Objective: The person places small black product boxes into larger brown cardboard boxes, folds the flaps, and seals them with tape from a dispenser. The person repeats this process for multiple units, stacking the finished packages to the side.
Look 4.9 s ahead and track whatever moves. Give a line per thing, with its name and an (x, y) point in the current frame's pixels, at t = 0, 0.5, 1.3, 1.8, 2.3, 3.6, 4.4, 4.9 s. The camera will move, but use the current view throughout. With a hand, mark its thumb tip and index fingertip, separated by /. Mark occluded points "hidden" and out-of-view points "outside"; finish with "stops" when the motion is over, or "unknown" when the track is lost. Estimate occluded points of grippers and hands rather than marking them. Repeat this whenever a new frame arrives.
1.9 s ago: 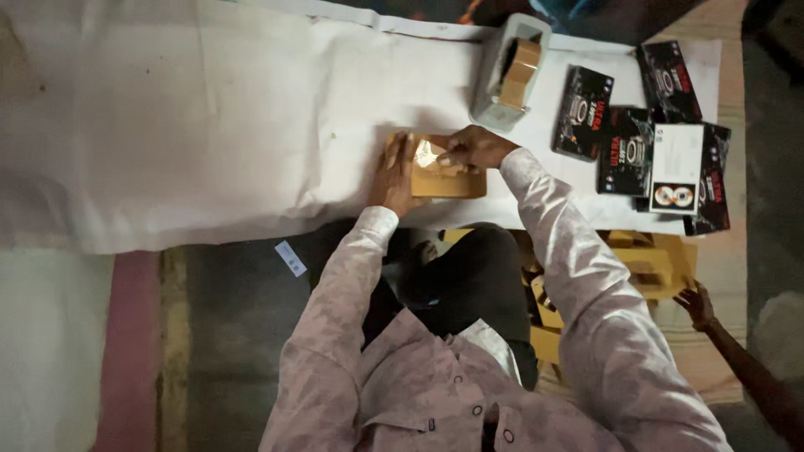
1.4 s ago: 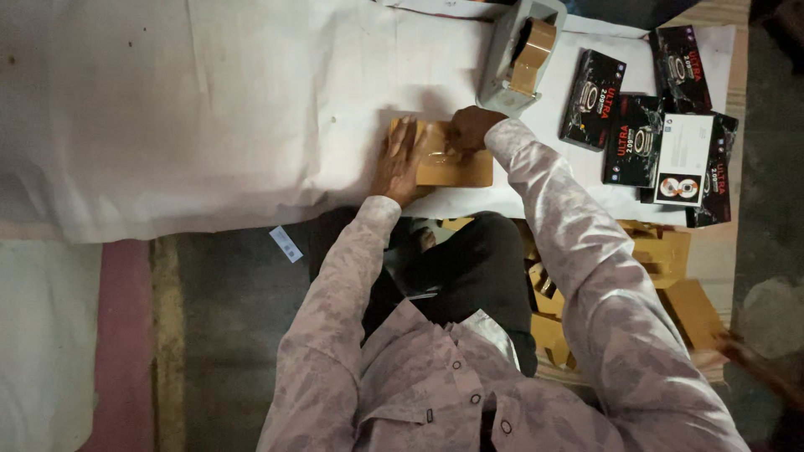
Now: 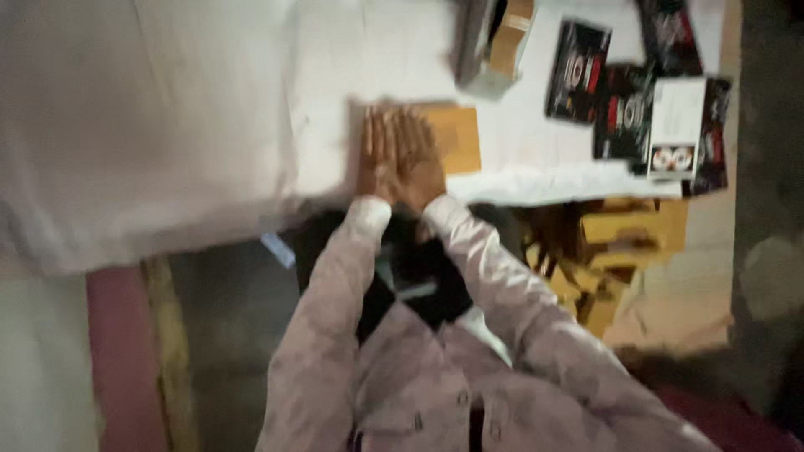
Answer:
brown cardboard box: (427, 141) (403, 146) (410, 171) (406, 144) (405, 127) (388, 142) (404, 154) (378, 140)
left hand: (412, 170)/(385, 115) (412, 205)/(360, 137) (384, 150)/(369, 119) (378, 131)/(352, 115) (356, 121)/(342, 110) (345, 141)/(337, 120) (389, 122)/(377, 120) (372, 105)/(359, 105)
right hand: (380, 163)/(396, 116) (394, 143)/(426, 105) (401, 209)/(395, 181) (390, 141)/(409, 106) (478, 127)/(466, 119) (394, 122)/(408, 98) (429, 117)/(436, 118) (380, 104)/(397, 96)

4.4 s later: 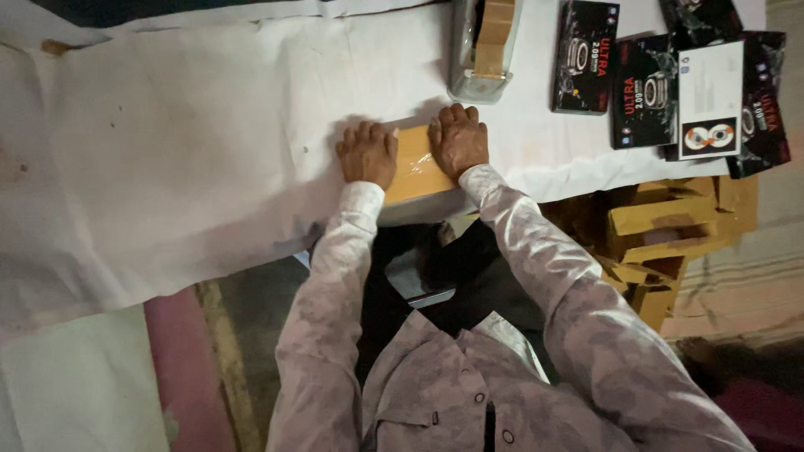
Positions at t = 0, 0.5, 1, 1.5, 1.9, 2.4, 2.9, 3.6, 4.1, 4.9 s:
brown cardboard box: (412, 163) (385, 153) (395, 144) (376, 148) (366, 132) (372, 148) (386, 150) (392, 142) (400, 147) (413, 178)
left hand: (393, 134)/(381, 134) (376, 118)/(365, 119) (371, 103)/(361, 113) (378, 157)/(345, 143) (367, 147)/(333, 129) (366, 130)/(320, 110) (369, 138)/(335, 112) (400, 169)/(384, 137) (425, 105)/(402, 80) (379, 168)/(371, 171)
right hand: (432, 124)/(442, 122) (382, 118)/(400, 106) (405, 122)/(424, 103) (377, 98)/(384, 64) (402, 166)/(414, 140) (411, 110)/(420, 81) (412, 190)/(427, 157) (407, 191)/(420, 160) (411, 179)/(425, 152) (449, 159)/(471, 134)

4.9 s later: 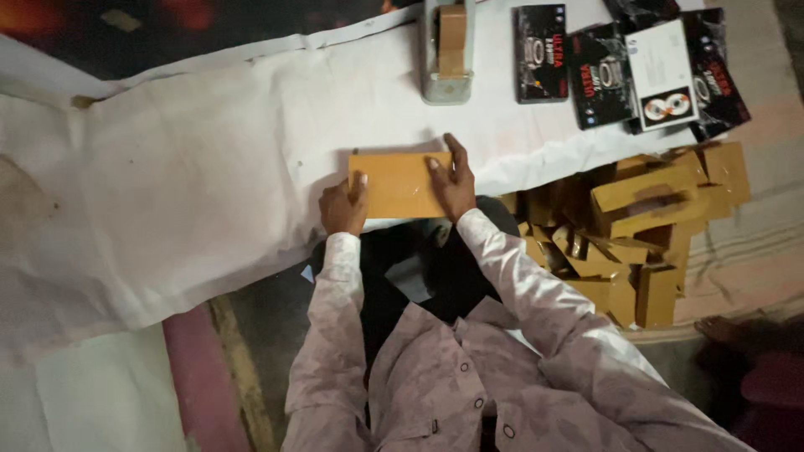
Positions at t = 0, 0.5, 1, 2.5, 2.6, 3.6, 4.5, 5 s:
brown cardboard box: (400, 185) (475, 220) (749, 284) hidden hidden hidden hidden hidden
yellow-brown cardboard box: (646, 201) (646, 201) (646, 201) (433, 157) (426, 163) (383, 159) (406, 187) (398, 167)
black smartwatch box with white back: hidden hidden hidden hidden hidden (440, 123) (390, 163) (383, 139)
black ULTRA smartwatch box: (540, 53) (540, 53) (540, 53) (540, 53) (540, 53) (646, 63) (513, 39) (513, 39)
left hand: (366, 177)/(359, 181) (447, 189)/(436, 191) (446, 228)/(445, 218) (434, 163)/(427, 149) (421, 154)/(411, 140) (372, 163)/(365, 139) (366, 183)/(339, 139) (407, 222)/(395, 211)
right hand: (431, 163)/(451, 138) (513, 237)/(526, 204) (744, 302)/(733, 301) (446, 115)/(442, 100) (452, 108)/(449, 85) (469, 161)/(452, 159) (423, 184)/(394, 158) (412, 160)/(386, 142)

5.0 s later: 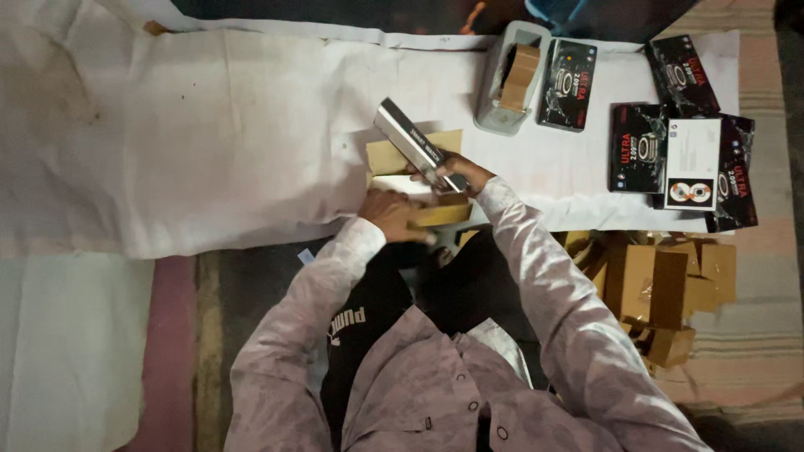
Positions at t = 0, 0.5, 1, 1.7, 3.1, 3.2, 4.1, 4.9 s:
yellow-brown cardboard box: (417, 180) (424, 185) (428, 181) (418, 198) (457, 185) (451, 191) (436, 174) (440, 158)
black smartwatch box with white back: (418, 146) (395, 175) (398, 174) (436, 153) (448, 186) (449, 193) (442, 160) hidden
left hand: (418, 230)/(408, 217) (419, 231)/(421, 225) (423, 225)/(438, 207) (491, 230)/(478, 201) (410, 177)/(414, 160) (408, 185)/(409, 166) (428, 184)/(405, 141) (450, 189)/(459, 134)
right hand: (442, 171)/(418, 150) (416, 200)/(411, 155) (420, 198)/(415, 159) (456, 193)/(446, 148) (443, 219)/(460, 171) (459, 201)/(478, 169) (447, 178)/(450, 158) (501, 128)/(504, 119)

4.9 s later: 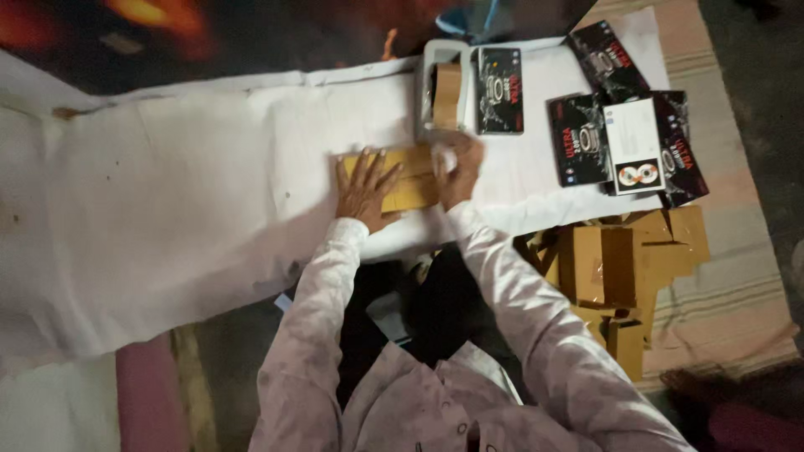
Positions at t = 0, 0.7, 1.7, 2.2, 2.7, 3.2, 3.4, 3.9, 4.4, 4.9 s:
yellow-brown cardboard box: (393, 180) (386, 172) (383, 181) (376, 194) (382, 200) (385, 197) (379, 194) (353, 185) (376, 179) (388, 184)
left hand: (406, 215)/(403, 159) (413, 210)/(415, 140) (384, 224)/(375, 160) (378, 232)/(340, 154) (382, 234)/(355, 162) (380, 227)/(339, 159) (379, 227)/(339, 160) (371, 215)/(321, 182) (387, 193)/(371, 164) (391, 144)/(371, 133)
right hand: (441, 149)/(444, 139) (451, 102)/(459, 100) (436, 153)/(439, 146) (395, 196)/(382, 136) (381, 194)/(386, 133) (363, 243)/(357, 193) (358, 255)/(353, 196) (362, 241)/(362, 203) (364, 179)/(369, 138) (389, 223)/(420, 195)

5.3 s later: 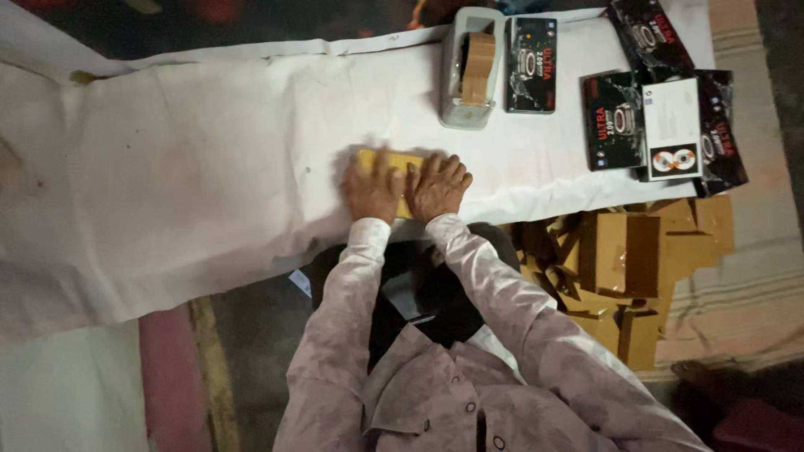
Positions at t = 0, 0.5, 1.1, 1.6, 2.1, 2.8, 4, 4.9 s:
yellow-brown cardboard box: (404, 183) (402, 174) (408, 187) (412, 185) (422, 202) (415, 211) hidden hidden
brown cardboard box: (624, 254) (624, 254) (624, 254) (624, 254) (624, 254) (624, 254) (635, 245) (413, 157)
left hand: (399, 170)/(382, 145) (396, 148)/(367, 147) (385, 193)/(364, 178) (378, 182)/(365, 169) (398, 171)/(374, 170) (391, 179)/(381, 187) (401, 240)/(399, 239) (411, 188)/(390, 160)
right hand: (412, 171)/(436, 159) (407, 151)/(425, 147) (416, 212)/(429, 174) (439, 158)/(455, 154) (456, 173)/(454, 174) (421, 193)/(434, 179) (661, 241)/(680, 249) (519, 116)/(538, 91)

